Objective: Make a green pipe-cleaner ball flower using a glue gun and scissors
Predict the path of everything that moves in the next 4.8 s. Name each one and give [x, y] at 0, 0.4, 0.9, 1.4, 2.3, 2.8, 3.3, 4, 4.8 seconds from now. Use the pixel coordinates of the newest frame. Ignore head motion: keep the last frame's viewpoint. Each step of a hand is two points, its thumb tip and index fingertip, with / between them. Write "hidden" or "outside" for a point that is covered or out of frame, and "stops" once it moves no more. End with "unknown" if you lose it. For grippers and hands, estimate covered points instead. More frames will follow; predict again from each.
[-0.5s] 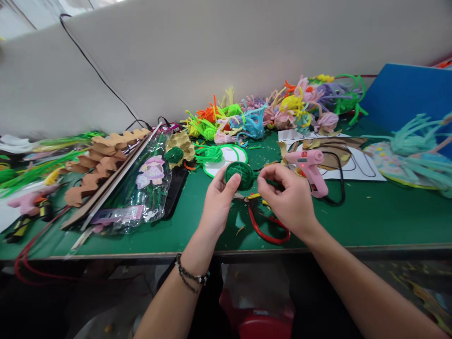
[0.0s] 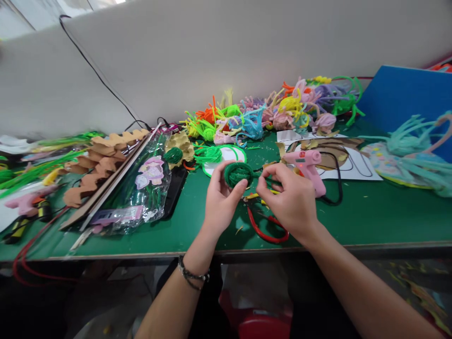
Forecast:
dark green pipe-cleaner ball: [239, 175] [239, 176] [242, 175] [239, 174] [234, 175] [234, 176] [232, 173] [249, 181] [245, 179]
left hand: [250, 179]/[236, 163] [250, 180]/[236, 164] [249, 179]/[241, 163] [241, 176]/[236, 160] [231, 170]/[230, 157] [233, 175]/[231, 160] [245, 177]/[230, 157] [253, 188]/[258, 168] [258, 187]/[252, 167]
right hand: [261, 179]/[261, 182] [261, 179]/[260, 181] [259, 178]/[260, 182] [257, 177]/[258, 178] [253, 180]/[253, 180] [256, 179]/[254, 191] [252, 178]/[250, 171] [254, 173]/[252, 174] [259, 174]/[259, 169]

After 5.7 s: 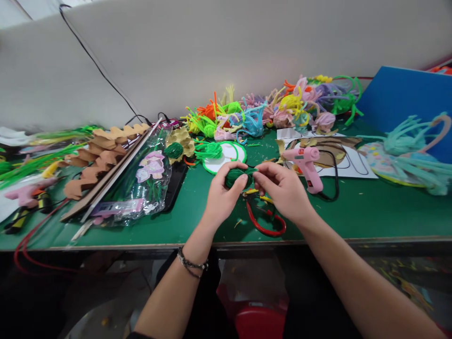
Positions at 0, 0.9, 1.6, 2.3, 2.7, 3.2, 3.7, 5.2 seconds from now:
dark green pipe-cleaner ball: [238, 178] [238, 178] [243, 181] [249, 182] [250, 181] [241, 178] [244, 179] [235, 178]
left hand: [245, 176]/[247, 170] [245, 178]/[246, 173] [247, 188]/[250, 173] [254, 189]/[261, 172] [252, 189]/[260, 174] [250, 186]/[250, 168] [250, 188]/[253, 171] [239, 171]/[235, 168]
right hand: [252, 175]/[253, 179] [253, 182]/[240, 168] [258, 178]/[248, 168] [254, 173]/[257, 175] [262, 172]/[259, 170] [260, 177]/[257, 165] [259, 175]/[254, 175] [251, 178]/[250, 183]

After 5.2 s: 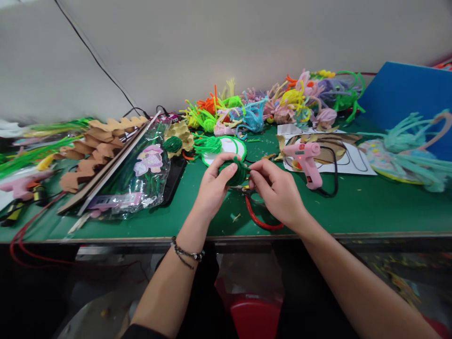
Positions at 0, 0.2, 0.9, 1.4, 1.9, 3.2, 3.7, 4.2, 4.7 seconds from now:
dark green pipe-cleaner ball: [234, 172] [235, 171] [237, 171] [240, 173] [242, 174] [246, 176] [246, 176] [241, 170] [242, 171]
left hand: [239, 165]/[235, 162] [241, 178]/[234, 158] [243, 179]/[239, 163] [247, 179]/[246, 166] [253, 178]/[252, 166] [251, 182]/[264, 170] [248, 181]/[259, 163] [250, 181]/[249, 154] [250, 180]/[253, 157]
right hand: [251, 173]/[249, 177] [253, 174]/[251, 176] [254, 172]/[253, 173] [251, 178]/[250, 167] [248, 176]/[247, 181] [255, 167]/[264, 186] [252, 167]/[261, 173] [262, 174]/[249, 175] [259, 172]/[247, 165]

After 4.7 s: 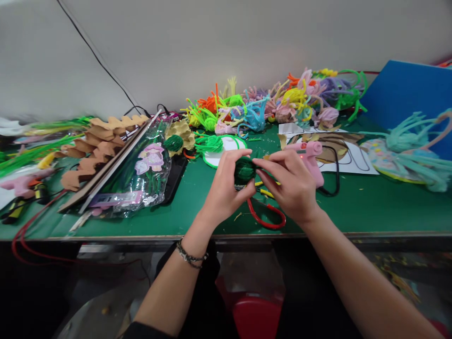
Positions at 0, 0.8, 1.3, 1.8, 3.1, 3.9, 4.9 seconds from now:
dark green pipe-cleaner ball: [244, 169] [246, 174] [242, 174] [243, 177] [250, 172] [250, 170] [253, 175]
left hand: [251, 178]/[255, 155] [251, 182]/[257, 161] [247, 183]/[250, 161] [250, 188]/[253, 163] [261, 179]/[261, 159] [261, 179]/[260, 158] [259, 181]/[264, 163]
right hand: [261, 171]/[249, 163] [260, 173]/[264, 186] [260, 180]/[254, 179] [258, 185]/[256, 186] [265, 164]/[267, 157] [268, 166]/[256, 161] [261, 171]/[252, 173]

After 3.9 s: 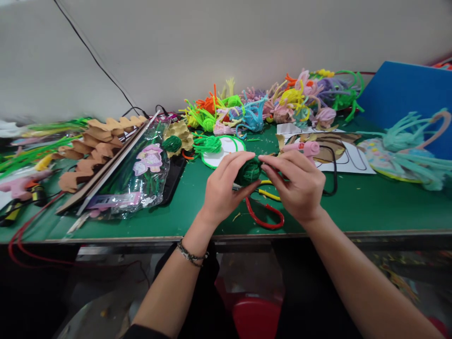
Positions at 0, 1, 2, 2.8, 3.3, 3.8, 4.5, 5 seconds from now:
left hand: [258, 179]/[257, 158] [257, 181]/[261, 164] [256, 178]/[255, 158] [262, 183]/[257, 158] [264, 186]/[266, 163] [263, 179]/[254, 155] [259, 179]/[256, 158] [257, 179]/[260, 160]
right hand: [265, 167]/[253, 161] [259, 171]/[250, 173] [259, 177]/[255, 170] [259, 172]/[261, 174] [262, 164]/[269, 163] [265, 167]/[262, 170] [263, 167]/[254, 165] [261, 168]/[255, 167]

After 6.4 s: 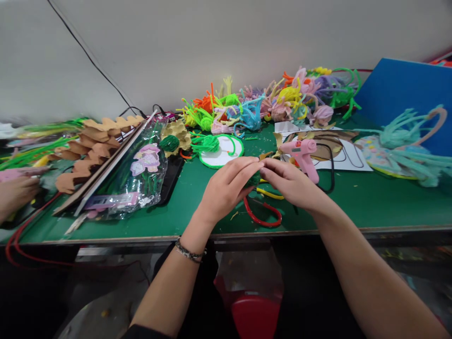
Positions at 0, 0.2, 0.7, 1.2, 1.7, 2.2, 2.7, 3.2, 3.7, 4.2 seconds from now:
dark green pipe-cleaner ball: [252, 177] [252, 177] [253, 179] [253, 179] [253, 179] [235, 174] [225, 170] [216, 160] [199, 156] [215, 159]
scissors with red and yellow handles: [256, 195] [256, 195] [256, 195] [256, 195] [256, 195] [256, 195] [256, 195] [256, 195] [258, 185] [264, 182]
left hand: [255, 183]/[264, 167] [256, 184]/[263, 166] [256, 184]/[266, 169] [257, 184]/[264, 168] [259, 185]/[266, 168] [256, 179]/[245, 155] [236, 168]/[231, 156] [220, 154]/[216, 151] [194, 149]/[193, 147] [212, 153]/[212, 148]
right hand: [259, 170]/[257, 177] [258, 170]/[260, 179] [258, 169]/[264, 181] [257, 170]/[272, 182] [257, 167]/[273, 181] [253, 175]/[253, 179] [267, 163]/[266, 175] [268, 206]/[266, 198] [265, 194]/[263, 194] [249, 185]/[259, 190]

